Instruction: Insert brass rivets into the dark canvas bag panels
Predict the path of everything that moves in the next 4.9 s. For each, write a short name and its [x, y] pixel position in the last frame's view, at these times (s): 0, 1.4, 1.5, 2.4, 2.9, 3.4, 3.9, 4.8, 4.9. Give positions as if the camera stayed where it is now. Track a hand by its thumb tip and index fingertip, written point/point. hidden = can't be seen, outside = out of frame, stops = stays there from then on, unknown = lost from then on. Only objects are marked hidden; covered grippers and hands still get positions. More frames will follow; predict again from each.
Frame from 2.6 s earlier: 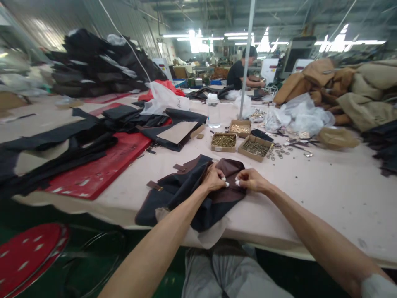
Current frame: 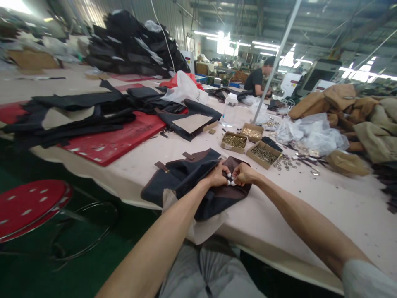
dark canvas bag panel with brown lining: [196, 184] [197, 191] [193, 182] [196, 189] [197, 188] [194, 183] [203, 186] [206, 187] [208, 187]
small metal rivet washer: hidden hidden hidden hidden hidden [278, 166] [264, 169] [229, 176] [230, 176]
left hand: [228, 184]/[230, 176] [221, 187]/[225, 180] [220, 182]/[225, 176] [220, 188]/[226, 183] [222, 186]/[227, 180] [219, 169]/[219, 167] [220, 173]/[222, 170] [226, 177]/[225, 177] [227, 177]/[226, 177]

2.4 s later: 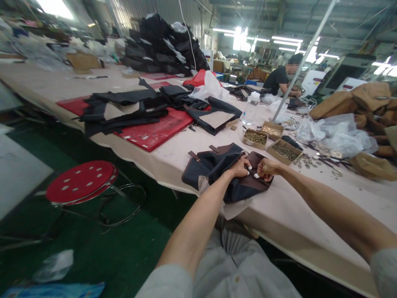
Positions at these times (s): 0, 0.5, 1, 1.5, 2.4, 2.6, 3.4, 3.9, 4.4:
dark canvas bag panel with brown lining: [225, 173] [226, 171] [225, 167] [233, 170] [236, 171] [237, 171] [232, 169] [238, 175] [242, 173]
small metal rivet washer: hidden hidden [299, 160] [285, 161] [255, 164] [256, 164] [255, 168] [252, 171] [255, 169]
left hand: [246, 174]/[251, 170] [248, 172]/[252, 167] [246, 157]/[247, 155] [248, 160]/[249, 158] [252, 164]/[251, 165] [253, 164]/[251, 165] [251, 172]/[256, 172] [245, 164]/[245, 161] [253, 167]/[251, 165]
right hand: [255, 178]/[260, 175] [264, 171]/[266, 170] [301, 162]/[302, 164] unknown

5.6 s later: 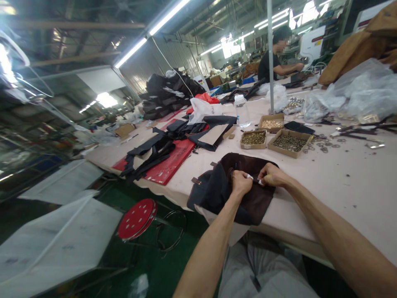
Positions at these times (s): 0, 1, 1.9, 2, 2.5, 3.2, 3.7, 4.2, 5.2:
small metal rivet washer: [256, 180] [258, 183] [256, 180] [256, 180] [253, 180] [249, 180] stops
left hand: [251, 180]/[252, 179] [253, 183]/[252, 181] [254, 182]/[252, 181] [253, 181]/[252, 180] [253, 182]/[252, 181] [250, 179]/[246, 177] [243, 179]/[241, 175] stops
right hand: [264, 184]/[260, 183] [264, 184]/[260, 185] [262, 184]/[258, 184] [261, 183]/[255, 181] [255, 182]/[256, 182] [251, 182]/[250, 179] [249, 183]/[248, 180] [251, 179]/[251, 179] [250, 177]/[251, 179]

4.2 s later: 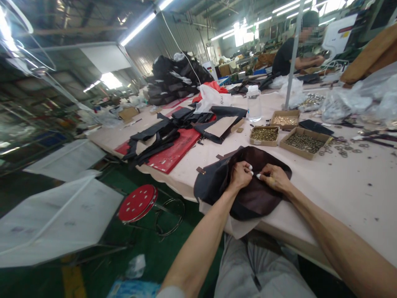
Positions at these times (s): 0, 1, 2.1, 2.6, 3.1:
dark canvas bag panel with brown lining: [239, 182] [239, 182] [228, 180] [230, 181] [230, 188]
left hand: [251, 173]/[252, 169] [250, 174]/[251, 170] [248, 174]/[255, 172] [246, 176]/[253, 174] [244, 181]/[251, 178]
right hand: [261, 176]/[260, 176] [260, 174]/[260, 176] [299, 159]/[297, 159] [307, 144]/[304, 143] unknown

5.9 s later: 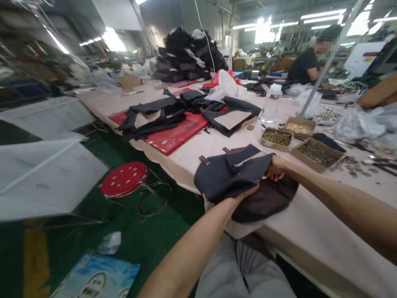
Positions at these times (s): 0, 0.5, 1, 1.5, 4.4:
dark canvas bag panel with brown lining: [243, 182] [242, 181] [244, 194] [242, 210] hidden
right hand: [260, 165]/[263, 167] [274, 174]/[277, 172] [299, 179]/[289, 172] [291, 178]/[292, 177] unknown

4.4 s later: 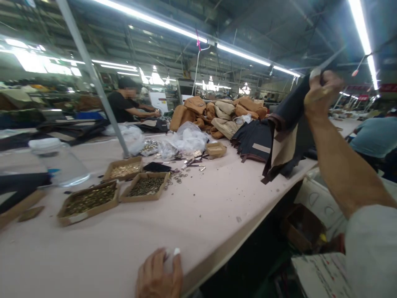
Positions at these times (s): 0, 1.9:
right hand: [323, 69]/[310, 86] outside

